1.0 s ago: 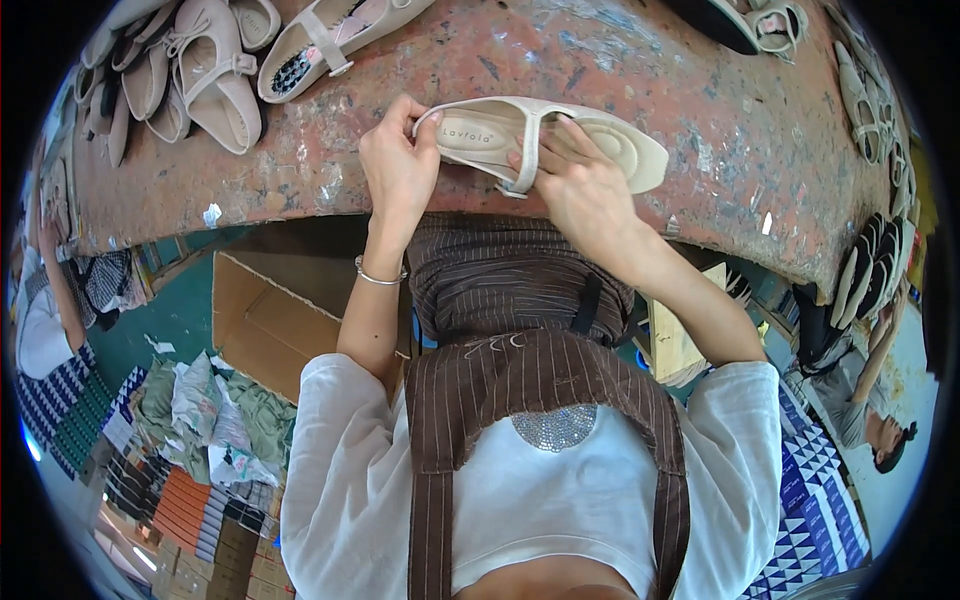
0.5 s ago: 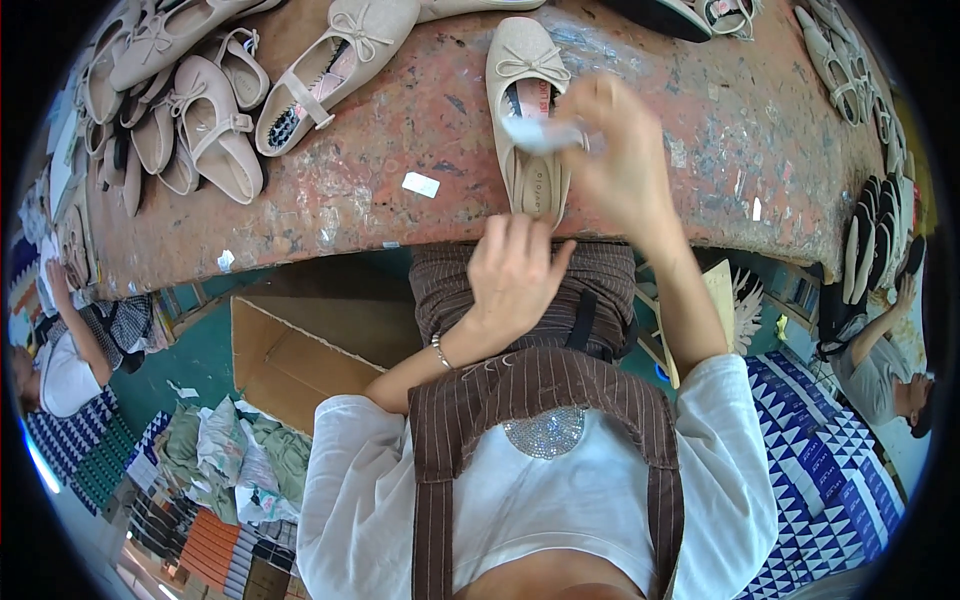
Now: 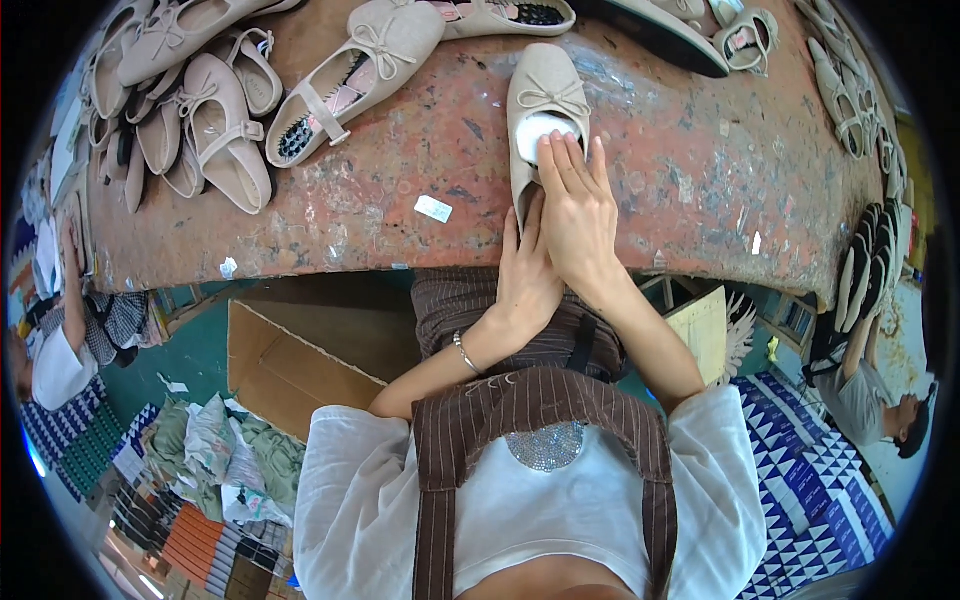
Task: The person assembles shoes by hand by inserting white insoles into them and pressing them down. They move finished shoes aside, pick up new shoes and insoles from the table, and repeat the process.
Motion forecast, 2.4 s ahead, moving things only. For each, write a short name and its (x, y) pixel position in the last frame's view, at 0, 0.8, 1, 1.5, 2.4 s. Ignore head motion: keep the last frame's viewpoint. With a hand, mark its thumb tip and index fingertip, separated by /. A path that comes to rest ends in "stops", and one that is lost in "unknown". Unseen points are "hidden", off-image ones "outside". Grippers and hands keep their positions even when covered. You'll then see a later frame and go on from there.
beige strap shoe with bow: (546, 127) (551, 122) (421, 103) hidden hidden
beige strap shoe with bow: (492, 16) (492, 16) (492, 16) (492, 16) (536, 190)
beige and white insole: hidden outside outside outside (648, 231)
left hand: (567, 253)/(571, 208) (568, 244)/(565, 207) (386, 254)/(368, 215) (477, 50)/(462, 14) (452, 180)/(452, 164)
right hand: (547, 180)/(547, 136) (540, 125)/(545, 120) (648, 7)/outside outside (623, 244)/(615, 221)

